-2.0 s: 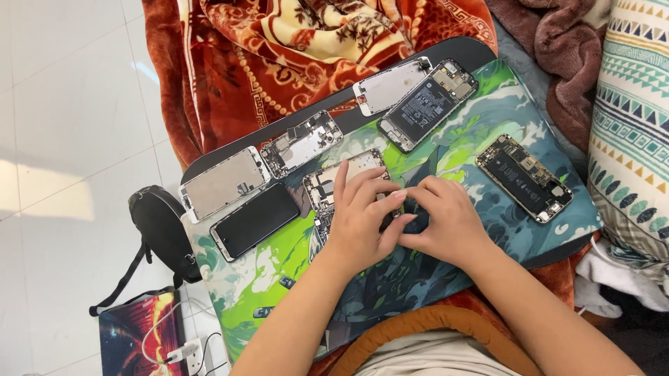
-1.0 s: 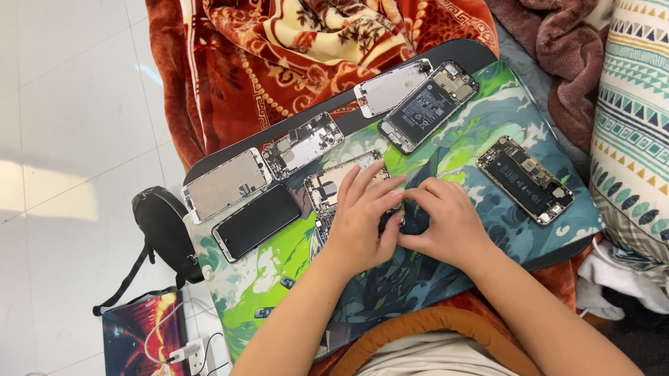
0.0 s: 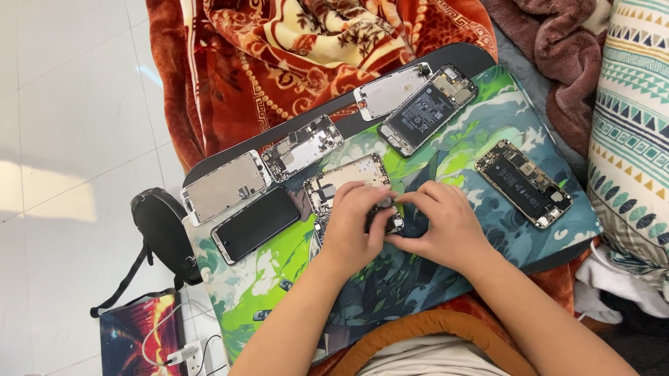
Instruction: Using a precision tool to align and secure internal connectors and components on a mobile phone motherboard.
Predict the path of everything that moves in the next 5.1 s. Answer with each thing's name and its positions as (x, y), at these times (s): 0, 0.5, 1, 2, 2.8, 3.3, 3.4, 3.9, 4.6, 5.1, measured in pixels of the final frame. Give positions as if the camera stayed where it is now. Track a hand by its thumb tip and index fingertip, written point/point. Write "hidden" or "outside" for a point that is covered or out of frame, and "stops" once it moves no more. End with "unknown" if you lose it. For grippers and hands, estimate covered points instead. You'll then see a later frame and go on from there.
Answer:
small silver precision screwdriver: (385, 203) (328, 169) (330, 170) (326, 172) (328, 170) (333, 174) stops
left hand: (389, 206)/(383, 185) (337, 175)/(306, 151) (339, 177)/(311, 151) (337, 177)/(303, 153) (337, 176)/(307, 151) (343, 180)/(310, 153) (345, 181)/(310, 154) (352, 184)/(318, 157) stops
right hand: (392, 234)/(399, 201) (391, 235)/(399, 201) (391, 235)/(399, 202) (356, 191)/(358, 185) (387, 167)/(384, 167) (366, 191)/(367, 181) (364, 190)/(365, 184) (364, 191)/(365, 189) stops

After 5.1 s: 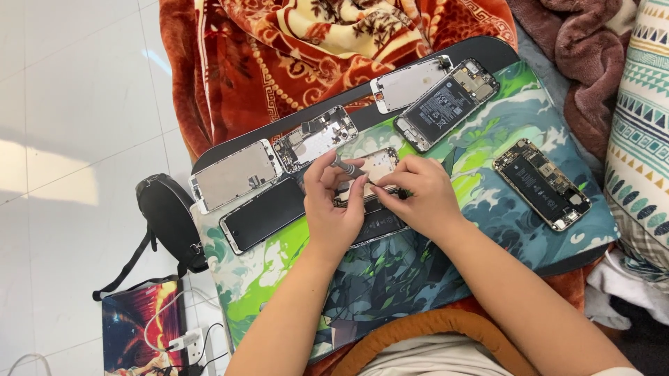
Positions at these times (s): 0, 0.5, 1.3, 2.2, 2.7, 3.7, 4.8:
small silver precision screwdriver: (352, 169) (365, 179) (398, 195) hidden hidden hidden (347, 163)
left hand: (363, 178)/(332, 150) (378, 190)/(351, 160) (403, 209)/(397, 179) (417, 216)/(419, 197) (423, 214)/(423, 194) (429, 217)/(423, 195) (355, 171)/(333, 143)
right hand: (378, 186)/(380, 187) (410, 218)/(415, 189) (408, 232)/(416, 201) (408, 231)/(416, 201) (409, 229)/(420, 201) (415, 223)/(421, 199) (402, 231)/(412, 200)

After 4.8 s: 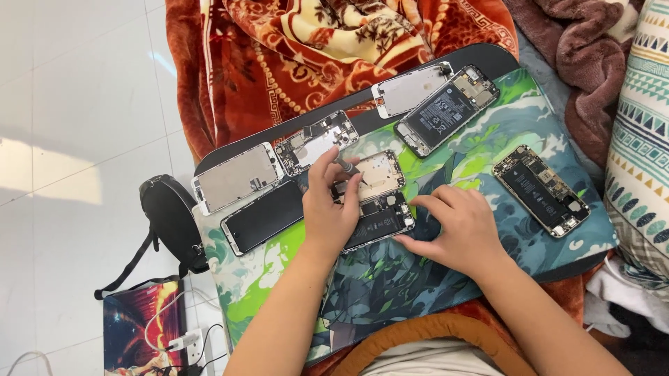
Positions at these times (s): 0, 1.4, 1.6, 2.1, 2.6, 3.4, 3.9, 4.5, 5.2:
small silver precision screwdriver: (347, 167) (365, 179) (365, 178) (366, 178) (366, 178) (368, 179) (373, 187) (398, 200) (404, 207)
left hand: (355, 174)/(333, 147) (376, 190)/(344, 155) (377, 190)/(344, 155) (379, 190)/(346, 155) (378, 190)/(345, 156) (378, 191)/(346, 156) (385, 197)/(356, 163) (397, 214)/(394, 181) (409, 218)/(408, 187)
right hand: (401, 234)/(411, 203) (402, 212)/(401, 207) (402, 211)/(401, 206) (403, 211)/(401, 207) (404, 211)/(401, 208) (405, 212)/(403, 209) (403, 231)/(408, 204) (400, 238)/(411, 200) (400, 237)/(411, 201)

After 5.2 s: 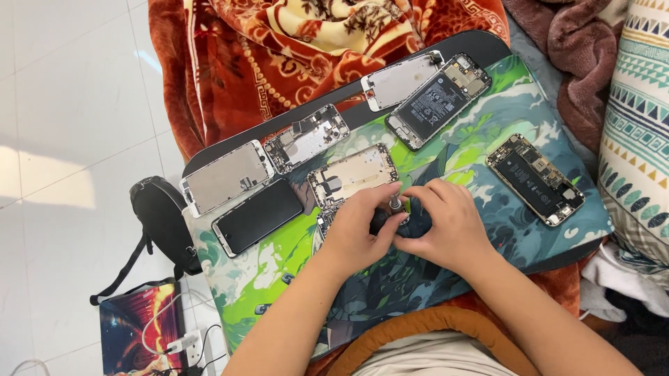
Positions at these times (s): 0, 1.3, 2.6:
small silver precision screwdriver: (395, 203) (395, 213) (402, 217)
left hand: (401, 214)/(398, 182) (400, 219)/(397, 195) (401, 223)/(401, 209)

